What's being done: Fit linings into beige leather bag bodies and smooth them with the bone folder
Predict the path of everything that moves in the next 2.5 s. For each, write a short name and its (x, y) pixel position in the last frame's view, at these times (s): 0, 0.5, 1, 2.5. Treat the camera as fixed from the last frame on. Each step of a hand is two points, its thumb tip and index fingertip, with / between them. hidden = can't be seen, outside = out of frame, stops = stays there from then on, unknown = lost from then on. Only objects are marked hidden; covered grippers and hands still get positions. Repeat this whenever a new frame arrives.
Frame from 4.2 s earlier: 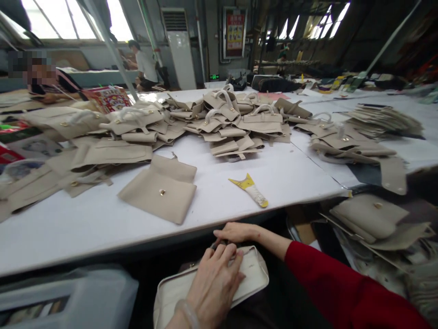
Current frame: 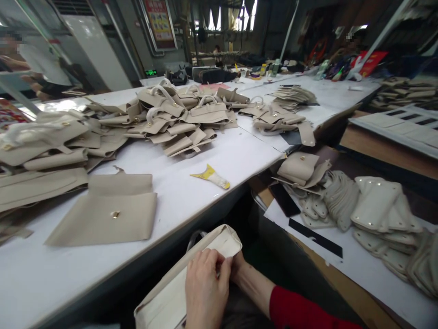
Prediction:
left hand: (227, 258)/(224, 270) (227, 256)/(225, 267) (226, 257)/(227, 267) (207, 286)/(208, 291)

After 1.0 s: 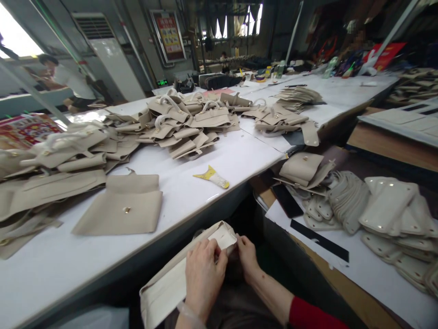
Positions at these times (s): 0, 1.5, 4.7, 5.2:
beige handbag with cream lining: (183, 274) (182, 271) (200, 257) (203, 258)
left hand: (220, 249)/(220, 259) (201, 274)/(202, 279) (236, 202)/(245, 234) (239, 212)/(238, 242)
right hand: (237, 235)/(233, 242) (217, 288)/(205, 271) unknown

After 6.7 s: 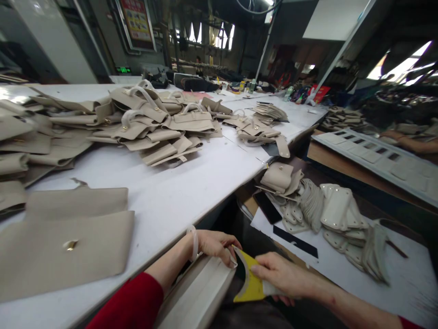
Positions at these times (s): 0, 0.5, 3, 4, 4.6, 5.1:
beige handbag with cream lining: (198, 292) (198, 289) (207, 288) (206, 294) (206, 292) (207, 288)
yellow forked bone folder: (256, 283) (246, 285) (211, 239) hidden (236, 237) (227, 235)
left hand: (233, 276)/(243, 256) (233, 271)/(242, 243) (216, 244)/(225, 251) (218, 248)/(220, 261) (215, 253)/(204, 229) (217, 253)/(218, 233)
right hand: (253, 268)/(258, 280) (242, 269)/(246, 284) (226, 243)/(219, 249) unknown

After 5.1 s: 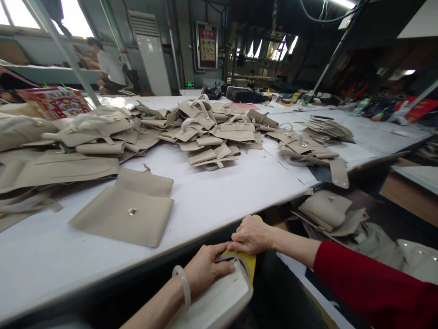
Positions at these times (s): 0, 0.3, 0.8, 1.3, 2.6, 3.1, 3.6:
beige handbag with cream lining: (218, 300) (219, 299) (219, 300) (219, 302) (201, 314) (205, 304) (209, 295)
yellow forked bone folder: (248, 254) (248, 255) (248, 255) (249, 259) (145, 305) (134, 312) (135, 318)
left hand: (234, 269)/(239, 248) (234, 267)/(241, 256) (232, 269)/(240, 260) (235, 267)/(239, 262) unknown
right hand: (229, 248)/(242, 245) (228, 248)/(242, 244) (228, 249)/(241, 244) (229, 251)/(242, 248) (111, 307)/(146, 291) outside/(130, 309) outside/(128, 317)

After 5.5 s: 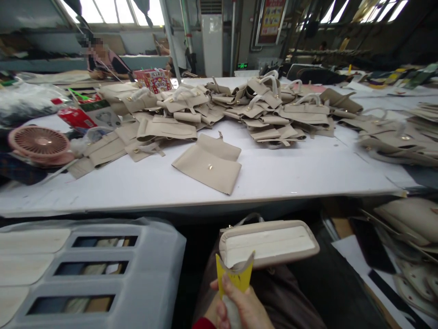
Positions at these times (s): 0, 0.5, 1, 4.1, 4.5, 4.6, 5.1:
beige handbag with cream lining: (268, 245) (268, 245) (276, 246) (264, 225) stops
yellow forked bone folder: hidden (233, 282) (246, 273) (276, 179) stops
beige studded base panel: hidden hidden hidden (275, 258) (271, 247) (273, 244) (275, 242)

